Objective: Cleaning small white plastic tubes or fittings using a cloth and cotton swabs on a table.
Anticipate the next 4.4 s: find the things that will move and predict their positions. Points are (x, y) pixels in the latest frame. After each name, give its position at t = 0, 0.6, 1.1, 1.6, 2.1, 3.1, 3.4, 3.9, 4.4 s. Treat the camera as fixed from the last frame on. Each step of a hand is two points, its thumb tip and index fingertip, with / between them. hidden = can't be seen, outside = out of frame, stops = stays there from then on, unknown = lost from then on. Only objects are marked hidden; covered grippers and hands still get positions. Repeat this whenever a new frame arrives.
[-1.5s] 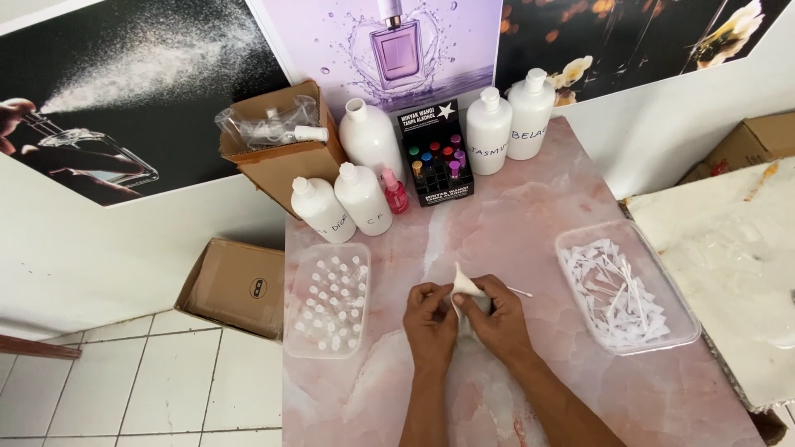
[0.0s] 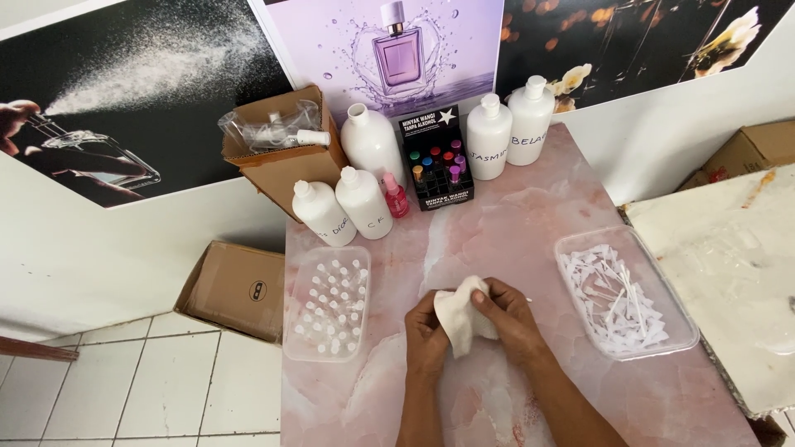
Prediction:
off-white cloth: (462, 315) (453, 302) (457, 310) (476, 318) (474, 314) (478, 311) (475, 310) (472, 314) (471, 307)
left hand: (465, 312)/(464, 296) (445, 309)/(441, 295) (459, 317)/(458, 300) (463, 322)/(461, 304) (464, 319)/(467, 303) (472, 320)/(471, 308) (459, 313)/(460, 293) (468, 321)/(463, 309) (457, 304)/(451, 285)
right hand: (473, 293)/(466, 296) (472, 294)/(451, 289) (465, 310)/(452, 295) (470, 303)/(461, 301) (469, 302)/(465, 298) (480, 315)/(473, 301) (465, 307)/(458, 292) (470, 311)/(467, 307) (458, 308)/(452, 298)

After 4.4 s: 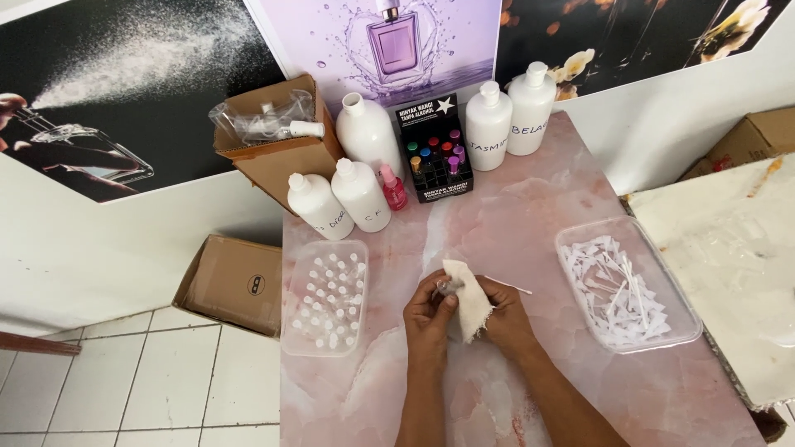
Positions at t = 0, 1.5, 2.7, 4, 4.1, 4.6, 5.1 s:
off-white cloth: (470, 299) (473, 304) (467, 305) (474, 308) (474, 304) (466, 298) (458, 321)
left hand: (455, 296)/(449, 277) (483, 305)/(475, 292) (469, 298)/(457, 292) (478, 302)/(470, 292) (472, 303)/(463, 289) (450, 290)/(441, 277) (446, 290)/(433, 275)
right hand: (457, 300)/(450, 290) (474, 296)/(474, 298) (457, 300)/(460, 298) (472, 289)/(478, 298) (468, 289)/(472, 298) (454, 297)/(454, 293) (447, 318)/(451, 317)

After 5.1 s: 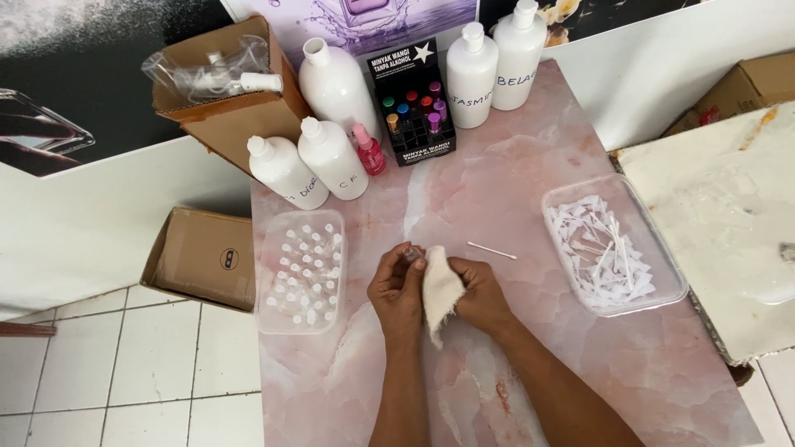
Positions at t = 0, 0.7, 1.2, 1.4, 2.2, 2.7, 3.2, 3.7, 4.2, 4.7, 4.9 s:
off-white cloth: (440, 289) (464, 251) (456, 266) (463, 264) (428, 297) (426, 307) (431, 324) (457, 334) stops
small clear vial: (412, 255) (431, 258) hidden hidden hidden hidden hidden hidden (423, 289) (426, 299) (428, 299)
white cotton swab: (492, 250) (492, 250) (492, 250) (492, 250) (492, 250) (492, 250) (492, 250) (492, 250) (451, 284) (448, 293) (449, 293)
left hand: (425, 259)/(412, 244) (434, 263)/(422, 244) (444, 265)/(440, 257) (451, 266)/(450, 264) (407, 257)/(404, 254) (411, 259)/(405, 252) (411, 262)/(407, 255) (408, 268)/(408, 251) (427, 289)/(425, 277) (444, 300)/(430, 282) (444, 301)/(432, 286)
right hand: (428, 287)/(432, 286) (463, 252)/(459, 256) (443, 264)/(441, 262) (468, 263)/(451, 264) (430, 296)/(434, 307) (426, 291)/(430, 304) (437, 293)/(442, 317) (493, 272)/(501, 248) (469, 281)/(465, 285) (460, 292)/(460, 295) (462, 293)/(459, 296)

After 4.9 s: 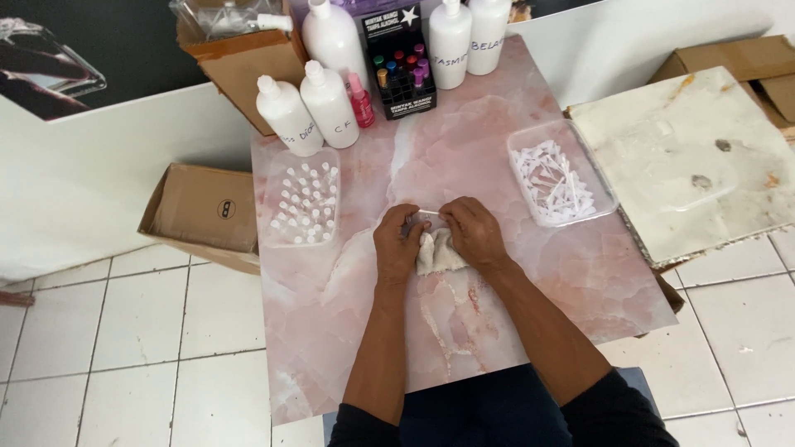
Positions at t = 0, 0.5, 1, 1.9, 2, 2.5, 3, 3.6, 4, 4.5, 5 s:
small clear vial: (414, 221) (409, 220) (417, 218) (417, 203) (416, 204) (403, 198) (400, 184) (399, 177) stops
white cotton swab: (432, 212) (436, 211) (433, 216) (427, 201) (425, 202) (421, 193) (418, 178) (411, 181) (411, 181) (412, 177) (418, 179)
left hand: (428, 222)/(417, 209) (423, 218)/(415, 207) (425, 223)/(422, 206) (425, 209)/(418, 194) (422, 207)/(416, 192) (411, 203)/(405, 189) (392, 179)/(404, 178) (399, 183)/(395, 167) (399, 182)/(395, 169) (402, 181)/(395, 170) (407, 182)/(398, 173)
right hand: (443, 211)/(441, 214) (448, 207)/(445, 213) (443, 216)/(438, 216) (441, 197)/(436, 196) (443, 199)/(433, 199) (433, 189)/(431, 184) (431, 169)/(430, 171) (416, 183)/(413, 182) (419, 182)/(417, 181) (428, 175)/(425, 172) (435, 176)/(435, 169)

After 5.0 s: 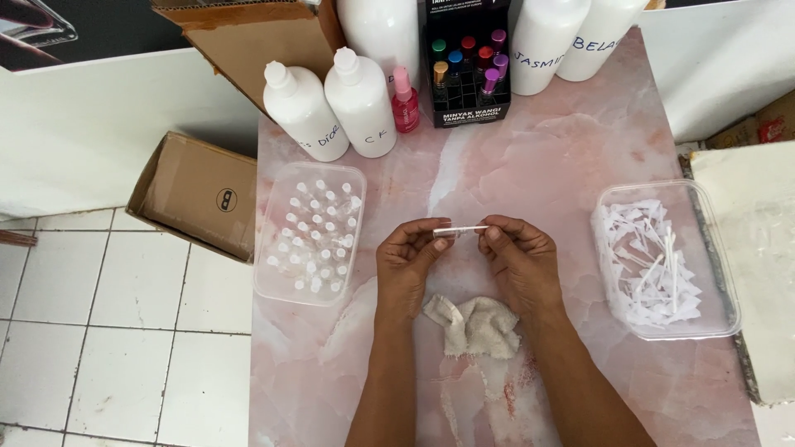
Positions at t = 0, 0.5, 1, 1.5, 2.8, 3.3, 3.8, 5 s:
right hand: (486, 230)/(487, 219) (488, 227)/(490, 219) (489, 227)/(498, 224) (478, 228)/(476, 229) (481, 229)/(482, 221) (487, 222)/(487, 215) (464, 237)/(459, 236) (479, 226)/(472, 228)

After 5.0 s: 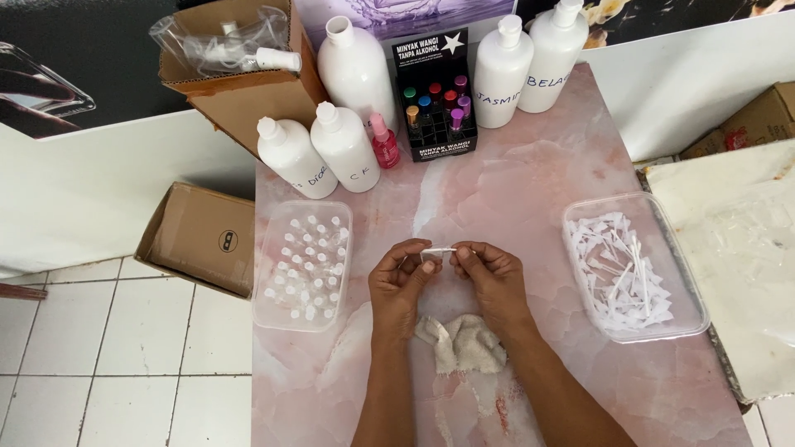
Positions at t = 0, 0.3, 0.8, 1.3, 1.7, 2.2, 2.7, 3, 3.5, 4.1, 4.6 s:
white cotton swab: (446, 250) (444, 251) (447, 252) (436, 260) (428, 267) (436, 258) (445, 251) (450, 252) (456, 246) (489, 253) (444, 254)
left hand: (433, 263)/(424, 249) (426, 259)/(417, 244) (433, 266)/(412, 238) (439, 277)/(418, 248) (432, 269)/(410, 249) (429, 263)/(412, 246) (434, 261)/(425, 244) (448, 266)/(436, 249) (439, 262)/(436, 243) stops
right hand: (458, 247)/(452, 249) (462, 245)/(451, 246) (463, 248)/(456, 244) (430, 274)/(423, 275) (430, 274)/(424, 275) (458, 256)/(444, 256) (461, 247)/(463, 243) (466, 245)/(469, 243) (474, 241)/(480, 243) (504, 228)/(499, 225) (454, 257)/(453, 240)

